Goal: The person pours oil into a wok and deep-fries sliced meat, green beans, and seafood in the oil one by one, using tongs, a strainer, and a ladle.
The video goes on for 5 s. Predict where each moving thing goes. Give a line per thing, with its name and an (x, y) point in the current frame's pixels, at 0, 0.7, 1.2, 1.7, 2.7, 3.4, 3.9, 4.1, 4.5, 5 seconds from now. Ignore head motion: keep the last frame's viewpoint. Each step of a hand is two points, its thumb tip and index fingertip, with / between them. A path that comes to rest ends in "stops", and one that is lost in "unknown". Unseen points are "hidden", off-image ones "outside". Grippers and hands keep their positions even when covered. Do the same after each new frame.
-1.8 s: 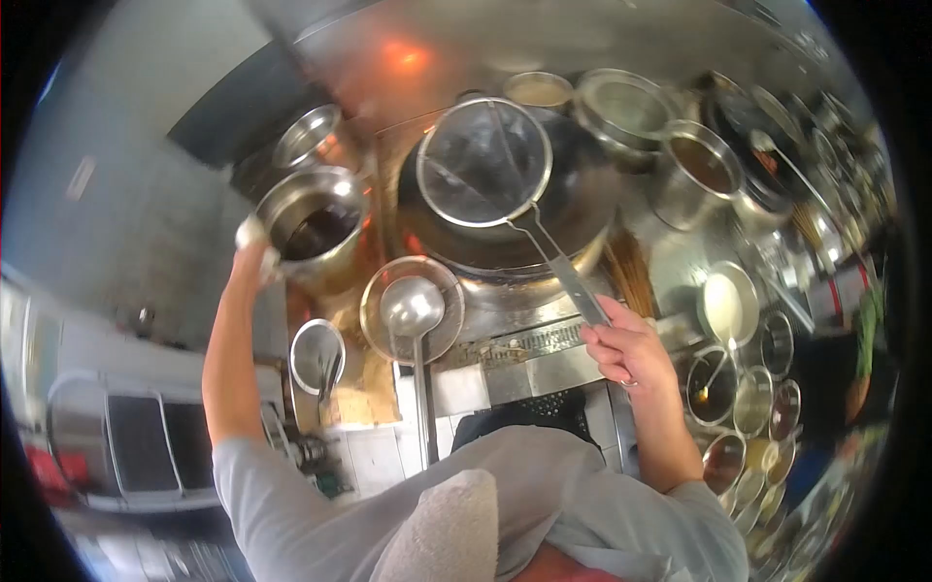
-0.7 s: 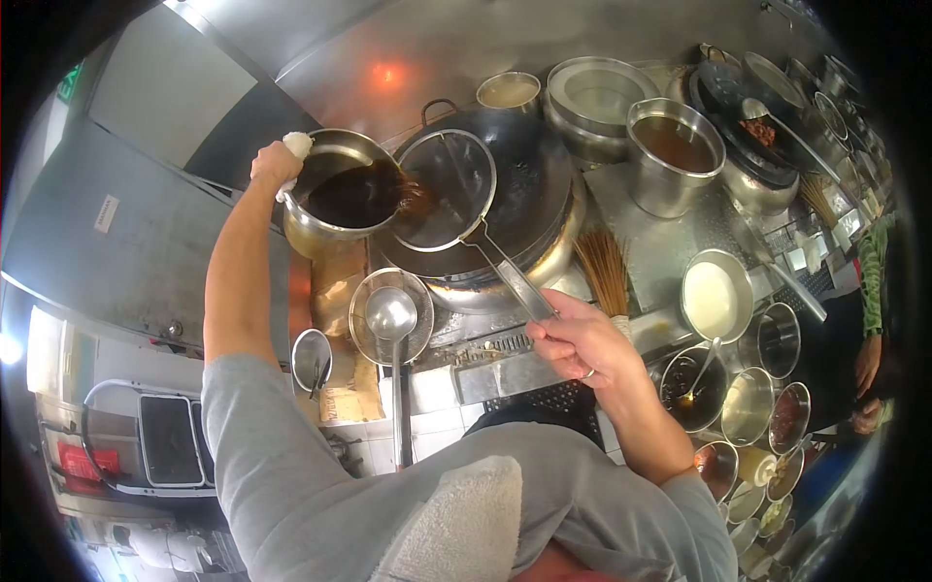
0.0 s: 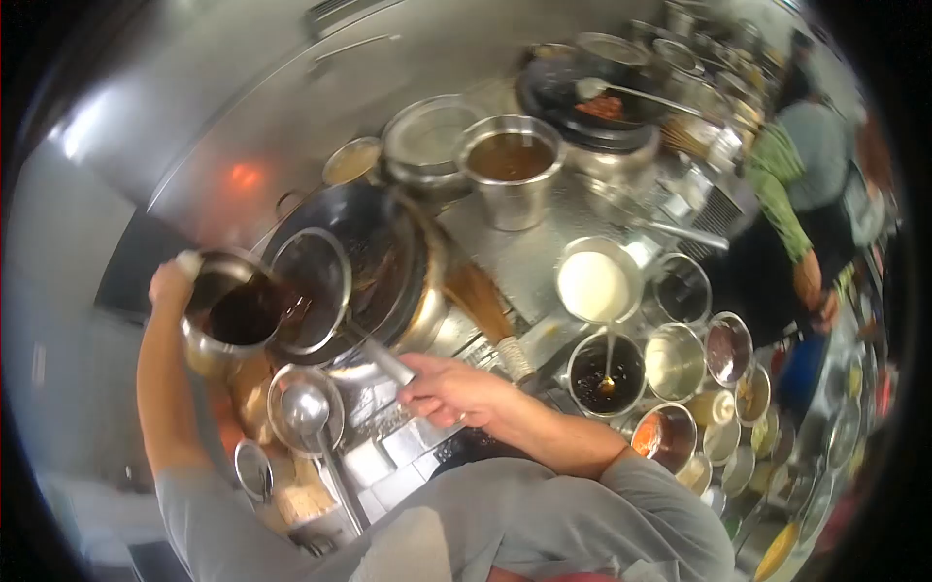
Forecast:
large steel oil pot: (230, 306) (239, 300) (243, 303) (247, 299) (255, 298) (215, 335) (212, 352) (196, 372) (210, 359) (217, 352)
fine mesh strainer with metal handle: (309, 292) (297, 304) (307, 303) (312, 298) (328, 285) (284, 295) (270, 277) (274, 281) (296, 289) (334, 265)
small white cloth: (188, 266) (207, 255) (224, 244) (231, 240) (236, 243) (162, 332) (178, 381) (160, 390) (182, 339) (208, 316)
left hand: (186, 276)/(182, 269) (207, 259)/(198, 260) (219, 254)/(212, 249) (226, 246)/(219, 246) (222, 254)/(219, 247) (168, 343)/(157, 343) (186, 390)/(184, 390) (167, 395)/(167, 395) (180, 348)/(176, 344) (201, 316)/(199, 316)
right hand: (404, 387)/(385, 372) (418, 394)/(392, 373) (426, 390)/(406, 380) (430, 387)/(410, 373) (432, 380)/(415, 374) (414, 378)/(386, 357) (393, 381)/(379, 349) (398, 392)/(382, 361) (416, 402)/(405, 369) (453, 389)/(438, 356)

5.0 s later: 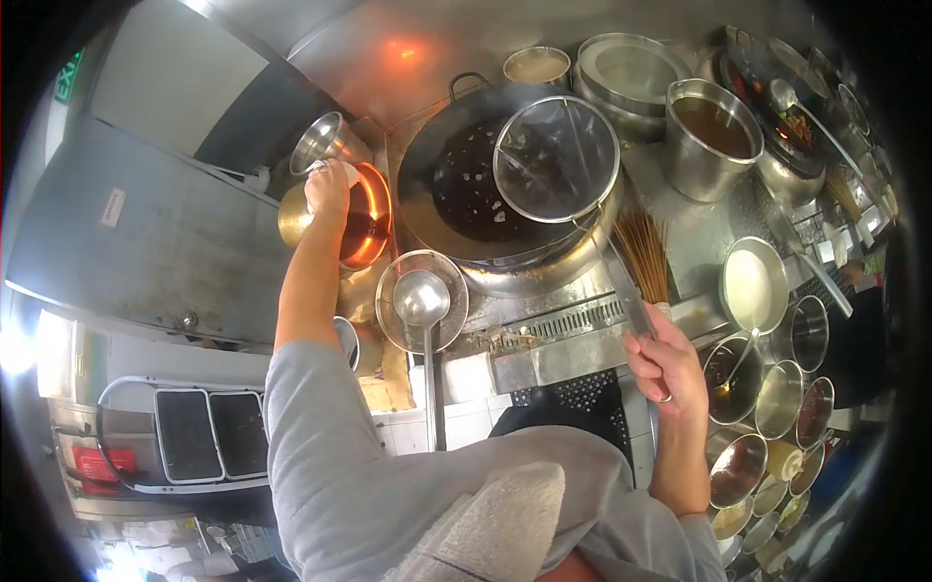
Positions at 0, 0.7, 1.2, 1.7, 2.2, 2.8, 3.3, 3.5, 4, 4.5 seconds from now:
large steel oil pot: (342, 215) (352, 211) (353, 203) (326, 212) (320, 233) (330, 240) stops
fine mesh strainer with metal handle: (556, 159) (592, 146) (589, 151) (592, 146) (540, 147) (520, 106) (389, 127) (377, 95) (478, 173) (496, 184)
small white cloth: (342, 175) (368, 162) (328, 193) (296, 221) (268, 247) (292, 283) (316, 402) (346, 412) (471, 316) (489, 273)
left hand: (334, 173)/(332, 173) (356, 159)/(351, 155) (429, 146)/(413, 139) (363, 153)/(350, 154) (281, 254)/(271, 258) (292, 270)/(299, 272) (311, 408)/(315, 393) (345, 404)/(365, 388) (450, 290)/(487, 293) (486, 247)/(501, 255)
right hand: (643, 341)/(634, 300) (671, 332)/(655, 296) (663, 330)/(651, 297) (665, 333)/(654, 292) (652, 318)/(643, 278) (618, 271)/(616, 246) (419, 121)/(423, 123) (445, 93)/(439, 89) (648, 261)/(624, 227) unknown

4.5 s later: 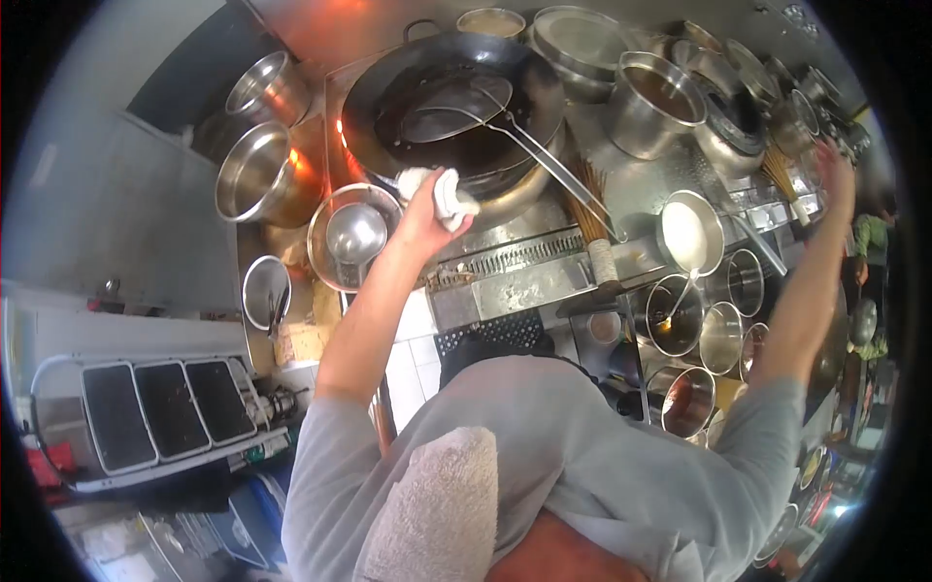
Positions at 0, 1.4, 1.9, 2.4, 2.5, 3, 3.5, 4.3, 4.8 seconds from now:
fine mesh strainer with metal handle: (456, 111) (476, 41) (253, 150) hidden hidden hidden hidden hidden hidden
small white cloth: (441, 196) (407, 302) hidden hidden hidden hidden hidden hidden (441, 308)
steel bowl of pale seafood: hidden hidden hidden hidden outside outside outside (596, 554) outside
left hand: (440, 170)/(454, 179) (395, 291)/(412, 289) (418, 306)/(434, 304) (491, 323)/(497, 321) (516, 332)/(518, 328) (548, 362)/(547, 348) (591, 551)/(591, 546) (601, 522)/(606, 523) (596, 558)/(595, 556)
right hand: (829, 141)/(821, 136) (587, 181)/(583, 169) (318, 218)/(313, 222) (335, 255)/(341, 276) (400, 271)/(405, 287) outside outside outside outside

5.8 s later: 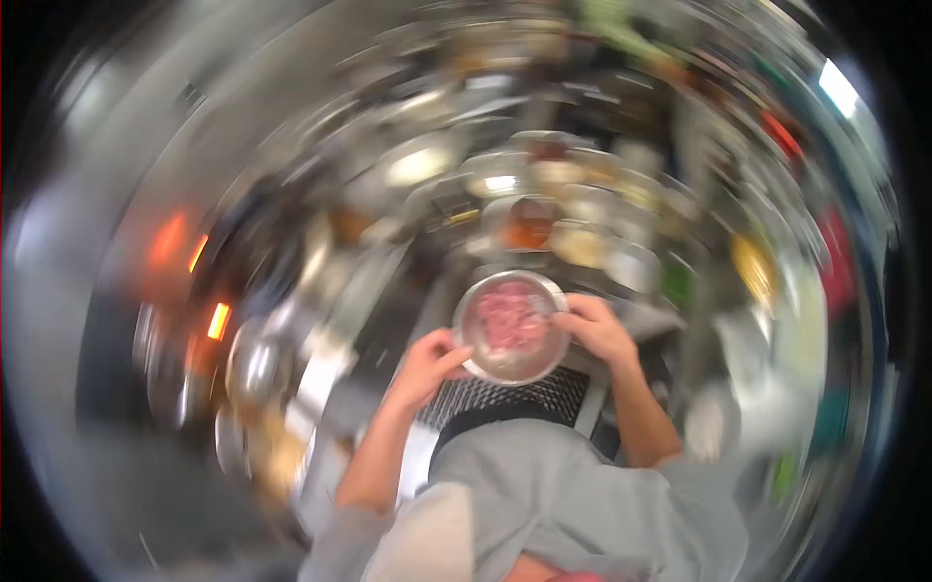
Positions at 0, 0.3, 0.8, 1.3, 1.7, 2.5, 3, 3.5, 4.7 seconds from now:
small steel meat bowl: (511, 327) (320, 439) outside (280, 465) (254, 331) (241, 321) (250, 312) (229, 287) (238, 312)
sliced meat: (510, 316) (317, 433) outside (287, 464) (257, 339) (251, 328) (260, 324) (208, 249) (231, 263)
metal tongs with black grips: (241, 447) (241, 447) (238, 452) (350, 284) (274, 272) (223, 245) (217, 251) (198, 203) (235, 294)
left hand: (467, 349)/(462, 352) (318, 473)/(316, 468) outside (302, 494)/(294, 483) (274, 359)/(267, 353) (255, 340)/(251, 338) (265, 333)/(261, 328) (244, 307)/(237, 306) (253, 335)/(249, 329)
right hand: (556, 318)/(549, 316) (320, 412)/(328, 412) (240, 449)/(245, 454) (369, 298)/(374, 293) (297, 251)/(287, 244) (229, 224)/(228, 222) (227, 219)/(218, 219) (210, 178)/(207, 177) (244, 265)/(244, 256)

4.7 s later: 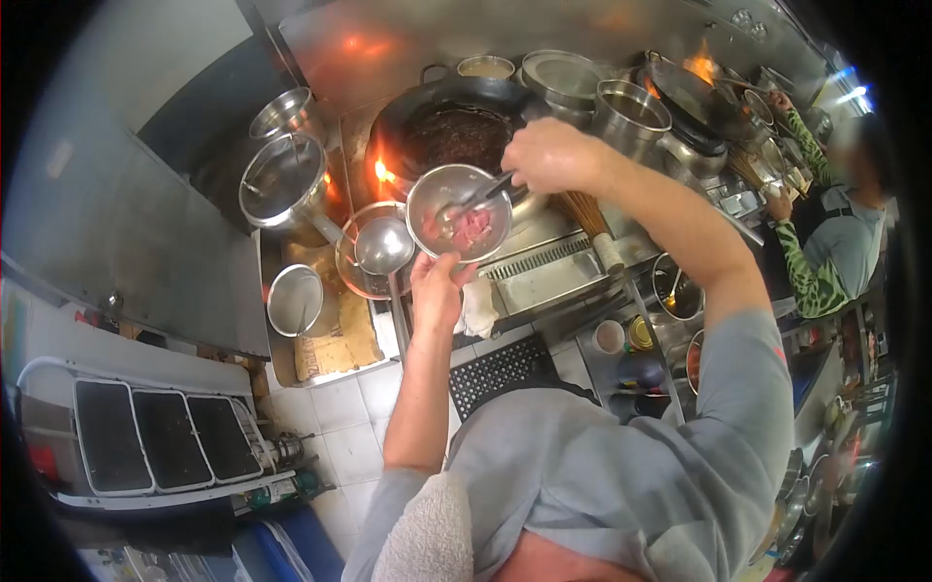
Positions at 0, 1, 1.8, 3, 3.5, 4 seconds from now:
small steel meat bowl: (459, 214) (446, 199) (432, 217) (430, 207) (441, 261) (604, 413)
metal tongs with black grips: (479, 196) (470, 173) (523, 135) (474, 198) (525, 153) (657, 470)
left hand: (457, 253)/(454, 241) (443, 242)/(439, 222) (434, 250)/(426, 238) (434, 248)/(429, 242) (438, 301)/(434, 287) (571, 415)/(578, 399)
right hand: (524, 183)/(529, 173) (513, 159)/(511, 153) (546, 126)/(546, 117) (521, 196)/(523, 187) (537, 179)/(549, 175) (641, 504)/(640, 490)

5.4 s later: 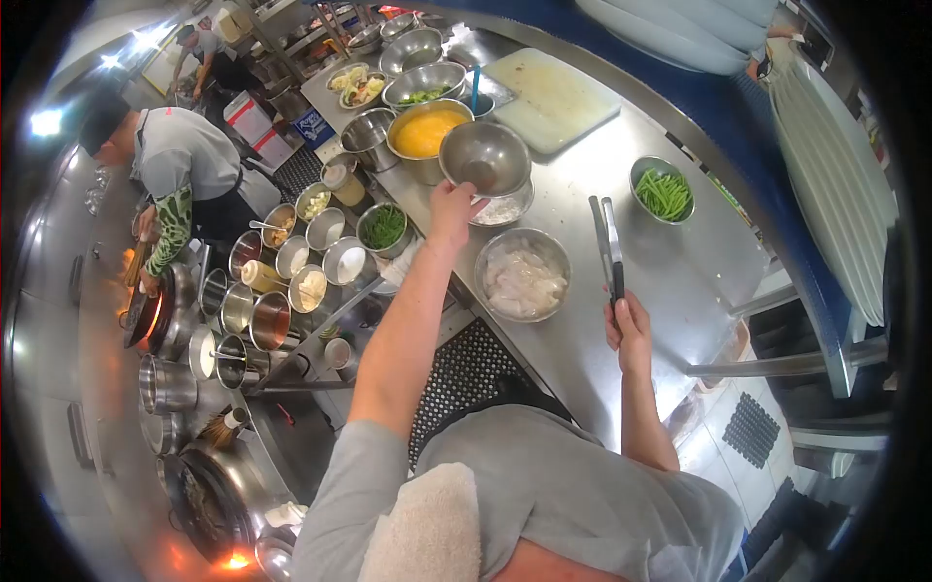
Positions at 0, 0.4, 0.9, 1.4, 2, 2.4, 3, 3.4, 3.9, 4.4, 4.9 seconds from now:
fine mesh strainer with metal handle: outside outside outside outside outside outside outside outside outside outside (146, 547)
small steel meat bowl: (485, 159) (568, 168) hidden hidden hidden hidden hidden hidden hidden hidden hidden
metal tongs with black grips: (609, 252) (627, 251) (379, 293) outside outside outside outside outside outside outside hidden
long steel ladle: (277, 554) (277, 554) (277, 554) (277, 554) (277, 554) (282, 569) (256, 568) (254, 547) (286, 560) (262, 562) (229, 563)
wire skimmer with wooden handle: (285, 570) (285, 570) (285, 570) (285, 570) (285, 570) (285, 570) (286, 568) outside outside outside outside
left hand: (474, 187)/(471, 182) (520, 173)/(519, 173) (364, 411)/(366, 404) (353, 574)/(351, 572) (350, 573)/(358, 576) (342, 562)/(352, 568) (339, 560)/(350, 554) (355, 575)/(355, 574) outside outside (325, 581)/outside
right hand: (622, 299)/(608, 290) (635, 296)/(619, 288) (416, 321)/(407, 313) outside outside outside (265, 544)/(270, 543) (285, 527)/(282, 517) (350, 544)/(333, 539) outside (172, 497)/(169, 498)

